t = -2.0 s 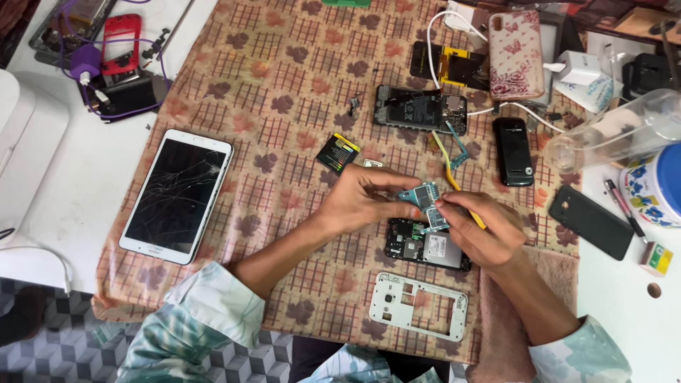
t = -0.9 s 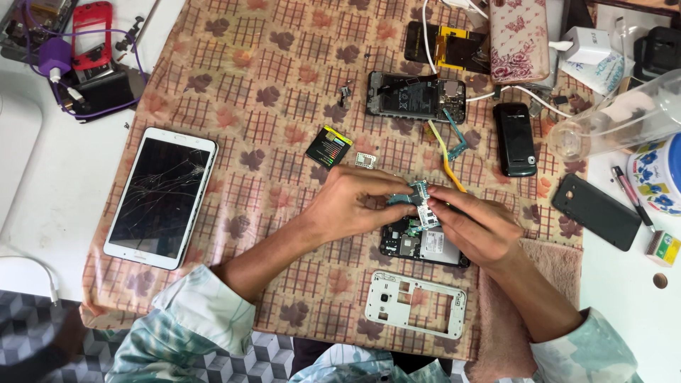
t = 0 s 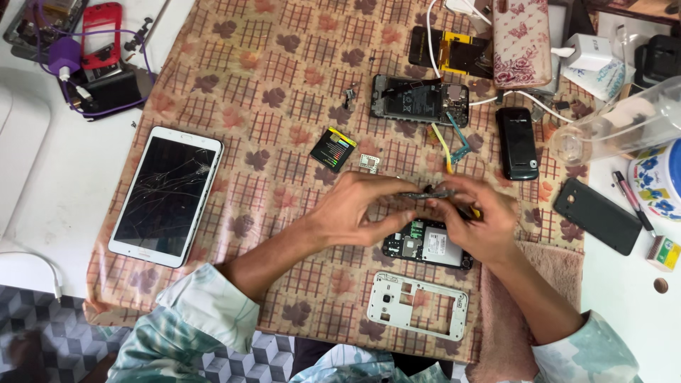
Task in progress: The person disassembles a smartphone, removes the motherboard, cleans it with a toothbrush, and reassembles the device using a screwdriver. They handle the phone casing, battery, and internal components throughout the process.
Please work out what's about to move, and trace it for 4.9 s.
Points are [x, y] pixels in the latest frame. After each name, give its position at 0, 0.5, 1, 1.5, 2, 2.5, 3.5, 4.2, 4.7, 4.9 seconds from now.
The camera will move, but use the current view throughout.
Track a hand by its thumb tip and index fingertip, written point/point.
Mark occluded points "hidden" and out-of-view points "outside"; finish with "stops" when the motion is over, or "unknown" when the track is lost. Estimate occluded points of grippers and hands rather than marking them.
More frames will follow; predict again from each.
blue phone motherboard: [426, 195] [428, 185] [389, 138] [370, 131] [395, 152] [406, 160] [408, 177] [413, 181] stops
plain silver metal shield: hidden hidden [399, 186] [399, 189] [428, 212] [430, 185] [420, 187] [415, 192] stops
left hand: [406, 211]/[420, 191] [409, 197]/[417, 190] [381, 160]/[385, 158] [371, 148]/[365, 145] [393, 173]/[397, 165] [393, 175]/[407, 168] [406, 196]/[413, 180] [402, 207]/[417, 175] [402, 207]/[413, 180] [405, 200]/[415, 179]
right hand: [442, 192]/[446, 175] [441, 197]/[443, 165] [431, 200]/[429, 194] [402, 200]/[400, 179] [435, 207]/[428, 204] [438, 193]/[425, 187] [422, 203]/[428, 178] [418, 205]/[424, 184] [416, 206]/[423, 186] [422, 203]/[430, 182]

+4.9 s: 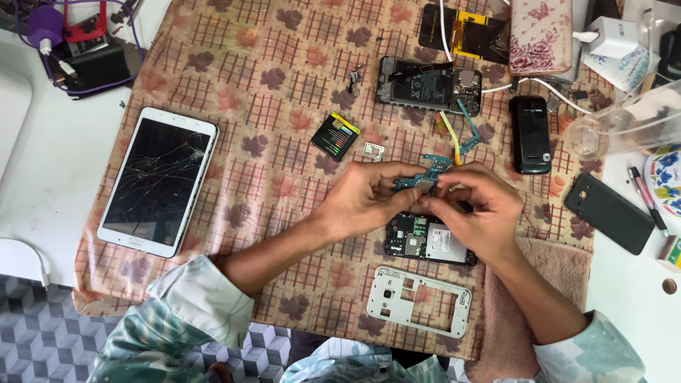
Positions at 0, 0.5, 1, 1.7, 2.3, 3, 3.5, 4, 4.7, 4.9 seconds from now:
blue phone motherboard: [428, 176] [427, 185] [433, 193] [430, 172] [432, 179] [427, 176] [427, 180] [433, 189] stops
plain silver metal shield: [425, 186] hidden hidden [430, 188] [429, 188] [427, 188] [427, 188] [428, 194] [429, 202] [429, 204]
left hand: [413, 196]/[424, 173] [411, 198]/[425, 181] [418, 203]/[428, 183] [412, 190]/[422, 172] [419, 202]/[429, 178] [417, 198]/[424, 177] [415, 198]/[424, 177] [417, 200]/[432, 178] [416, 207]/[429, 191] [416, 205]/[430, 189]
right hand: [431, 199]/[441, 177] [434, 197]/[439, 184] [436, 201]/[440, 189] [423, 204]/[438, 184] [431, 200]/[437, 186] [429, 205]/[439, 184] [436, 200]/[445, 178] [436, 206]/[437, 189] [434, 207]/[436, 194] [440, 205]/[437, 198]

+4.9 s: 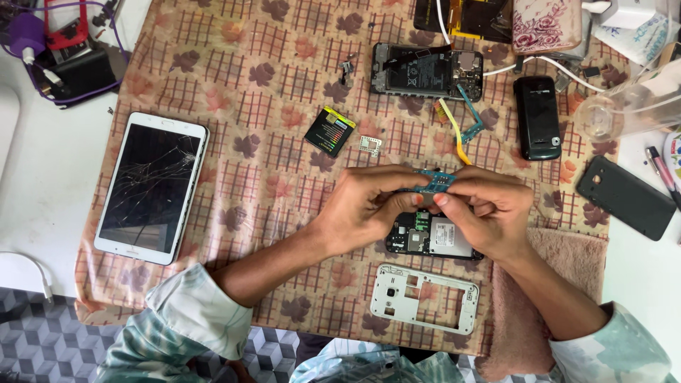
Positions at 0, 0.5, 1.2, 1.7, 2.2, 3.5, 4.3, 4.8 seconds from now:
blue phone motherboard: [434, 182] [431, 180] [419, 168] [424, 179] [432, 197] [433, 207] [436, 206] [436, 211]
plain silver metal shield: [429, 198] [433, 201] [422, 183] [432, 185] hidden hidden hidden hidden
left hand: [416, 199]/[429, 182] [421, 204]/[426, 179] [407, 180]/[414, 165] [425, 210]/[414, 165] [421, 210]/[427, 190] [419, 206]/[435, 182] [421, 209]/[429, 177] [421, 214]/[407, 203]
right hand: [442, 197]/[439, 189] [446, 188]/[440, 188] [438, 202]/[456, 150] [449, 190]/[447, 184] [441, 195]/[443, 187] [444, 201]/[447, 193] [448, 204]/[451, 185] [450, 198]/[450, 198]

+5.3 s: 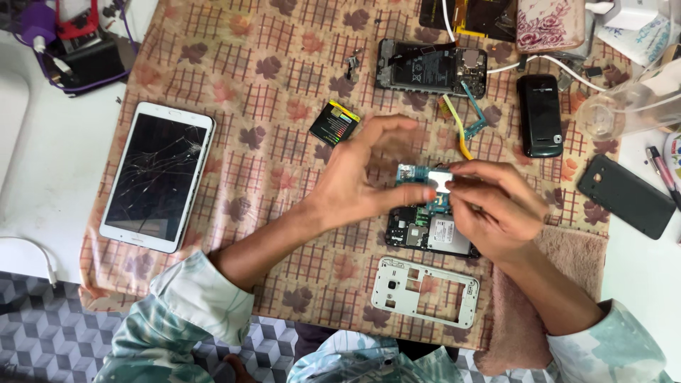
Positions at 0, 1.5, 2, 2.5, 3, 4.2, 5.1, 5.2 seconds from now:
blue phone motherboard: [426, 185] [456, 133] [410, 158] [384, 119] [360, 124] [417, 166] [424, 172] [423, 172]
plain silver metal shield: [441, 181] [470, 137] [421, 167] [398, 126] [368, 130] hidden hidden hidden
left hand: [422, 195]/[409, 126] [381, 127]/[370, 101] [400, 160]/[404, 143] [375, 114]/[383, 111] [337, 108]/[358, 105] [405, 168]/[418, 134] [406, 197]/[434, 145] [405, 198]/[431, 146]
right hand: [449, 182]/[453, 181] [483, 152]/[495, 127] [439, 180]/[441, 159] [414, 161]/[407, 149] [399, 147]/[394, 144] [453, 191]/[455, 178] [451, 191]/[454, 170] [446, 192]/[449, 172]

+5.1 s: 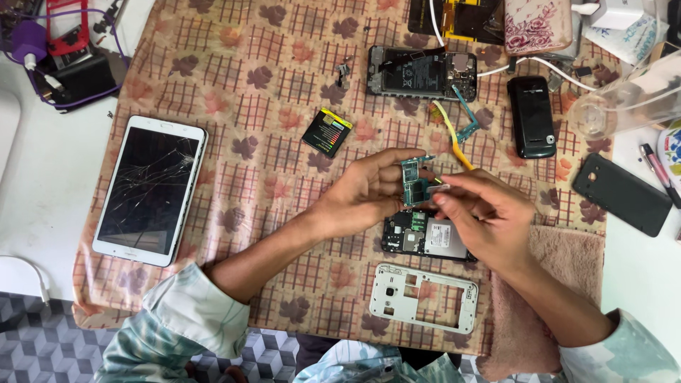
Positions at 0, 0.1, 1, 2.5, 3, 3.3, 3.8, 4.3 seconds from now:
silver metal shield with square cutout: [438, 188] [432, 191] [419, 190] [423, 186] [423, 190] [422, 189] [421, 194] [412, 190]
left hand: [400, 206]/[425, 153] [398, 207]/[422, 154] [401, 195]/[418, 150] [403, 203]/[421, 155] [411, 200]/[423, 161] [410, 197]/[420, 161] [408, 196]/[416, 166] [396, 187]/[404, 158]
right hand: [445, 199]/[446, 178] [440, 200]/[441, 180] [418, 216]/[428, 188] [431, 201]/[435, 179] [428, 205]/[432, 183] [426, 206]/[434, 184] [423, 211]/[433, 189] [417, 216]/[429, 192]

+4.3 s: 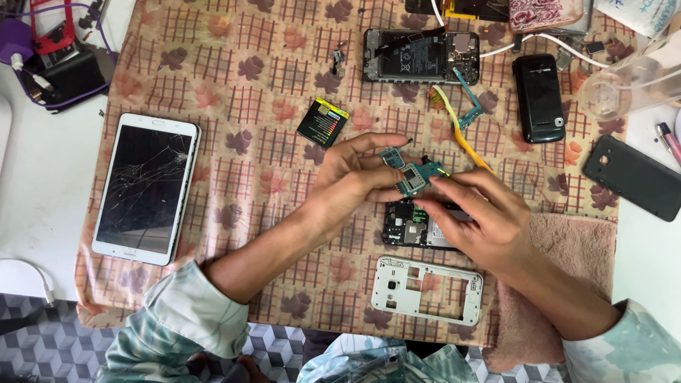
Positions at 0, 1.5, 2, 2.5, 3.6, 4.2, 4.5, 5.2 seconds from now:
blue phone motherboard: [412, 172] [430, 187] [432, 192] [431, 198] [433, 214] [436, 205] [434, 206] [437, 214]
silver metal shield with square cutout: [412, 178] [432, 188] hidden hidden hidden hidden hidden hidden
left hand: [394, 174]/[404, 142] [409, 190]/[419, 175] [415, 209]/[422, 192] [411, 210]/[419, 197] [400, 212]/[414, 203] [412, 214]/[423, 207] [410, 212]/[420, 207] [412, 215]/[429, 206]
right hand: [418, 205]/[430, 180] [447, 192]/[447, 191] [447, 195]/[447, 191] [439, 209]/[439, 197] [433, 211]/[433, 202] [439, 217]/[455, 202] [439, 211]/[445, 206] [440, 211]/[447, 206]

